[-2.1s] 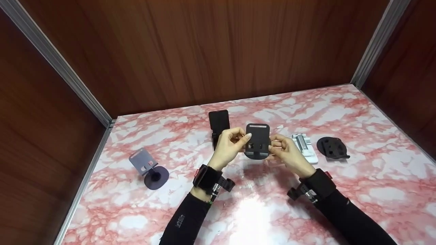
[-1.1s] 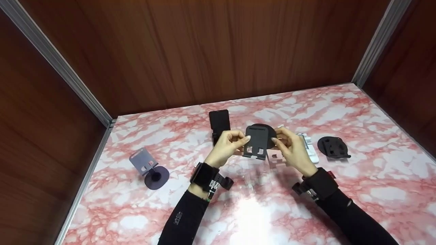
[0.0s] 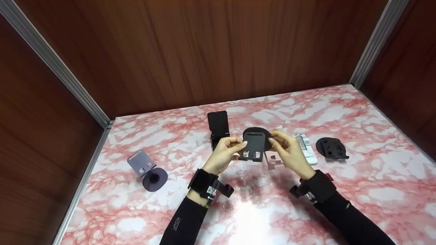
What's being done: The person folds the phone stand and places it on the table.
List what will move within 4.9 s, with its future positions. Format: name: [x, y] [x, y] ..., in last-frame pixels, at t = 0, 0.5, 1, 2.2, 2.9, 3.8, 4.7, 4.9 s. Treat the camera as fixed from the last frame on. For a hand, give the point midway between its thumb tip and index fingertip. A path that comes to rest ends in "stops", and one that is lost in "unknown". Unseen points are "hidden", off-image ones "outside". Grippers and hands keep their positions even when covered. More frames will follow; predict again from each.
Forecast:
right hand: [269, 136] [264, 137] [265, 140] [264, 141] [262, 144] [261, 146] [270, 133] [272, 130]

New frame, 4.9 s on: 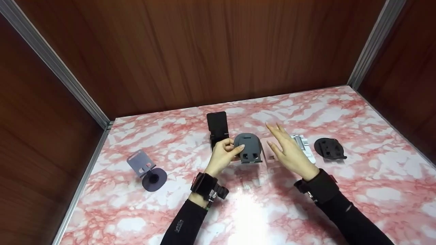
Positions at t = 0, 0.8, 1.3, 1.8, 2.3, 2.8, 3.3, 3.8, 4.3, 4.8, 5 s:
gray round-base phone stand: [248, 148] [248, 155] [248, 157] [248, 159] stops
left hand: [245, 145] [247, 150] [245, 152] [242, 149] [239, 141] [239, 137] [230, 144] [218, 138] [211, 124] [215, 123] [215, 123]

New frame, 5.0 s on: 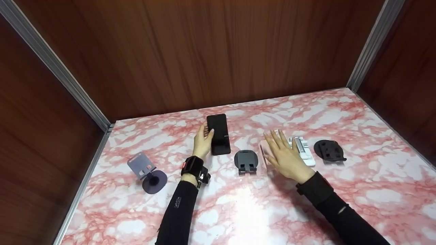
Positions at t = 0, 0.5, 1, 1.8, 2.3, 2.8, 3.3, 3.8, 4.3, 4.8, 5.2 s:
black rectangular phone stand: [219, 134] [216, 136] [219, 134] [234, 133] [241, 135] [243, 136] [242, 139] stops
left hand: [215, 125] [212, 128] [216, 124] [230, 123] [238, 124] [239, 123] [234, 128] [235, 128] stops
right hand: [268, 142] [267, 143] [266, 144] [258, 144] [255, 145] [253, 147] stops

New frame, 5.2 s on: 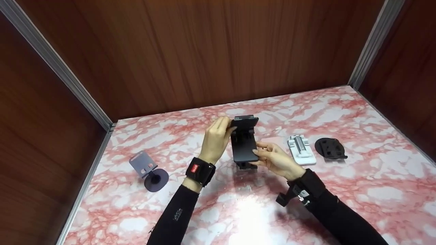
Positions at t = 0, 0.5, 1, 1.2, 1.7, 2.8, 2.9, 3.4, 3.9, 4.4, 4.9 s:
left hand: [237, 123] [239, 134] [240, 137] [240, 136] [234, 126] [238, 138] [238, 139] [238, 142] [237, 143] [236, 145] [235, 150]
right hand: [253, 146] [255, 144] [260, 137] [258, 137] [260, 135] [257, 140] [257, 141] [255, 144] [255, 145] [256, 144] [252, 146]

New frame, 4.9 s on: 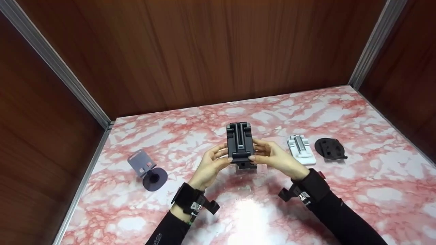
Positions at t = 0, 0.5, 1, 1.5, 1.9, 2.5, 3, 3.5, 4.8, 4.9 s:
black rectangular phone stand: [240, 142] [227, 142] [220, 154] [220, 157] stops
left hand: [235, 149] [222, 149] [216, 158] [216, 161] [215, 159] [218, 159] [211, 156] [191, 155] [136, 154] [134, 154]
right hand: [252, 145] [258, 138] [261, 138] [260, 140] [261, 141] stops

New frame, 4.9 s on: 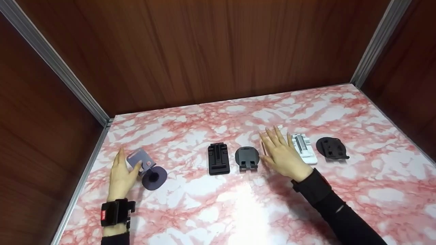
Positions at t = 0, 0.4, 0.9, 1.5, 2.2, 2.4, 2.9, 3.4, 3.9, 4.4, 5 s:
purple round-base phone stand: [149, 169] [149, 169] [148, 169] [149, 168] [163, 161] [174, 160] [203, 155] [229, 148] [238, 149] [241, 145] [245, 144]
left hand: [133, 152] [133, 155] [141, 160] [143, 158] [157, 152] [168, 151] [199, 144] [224, 137] [234, 136] [237, 136] [239, 142]

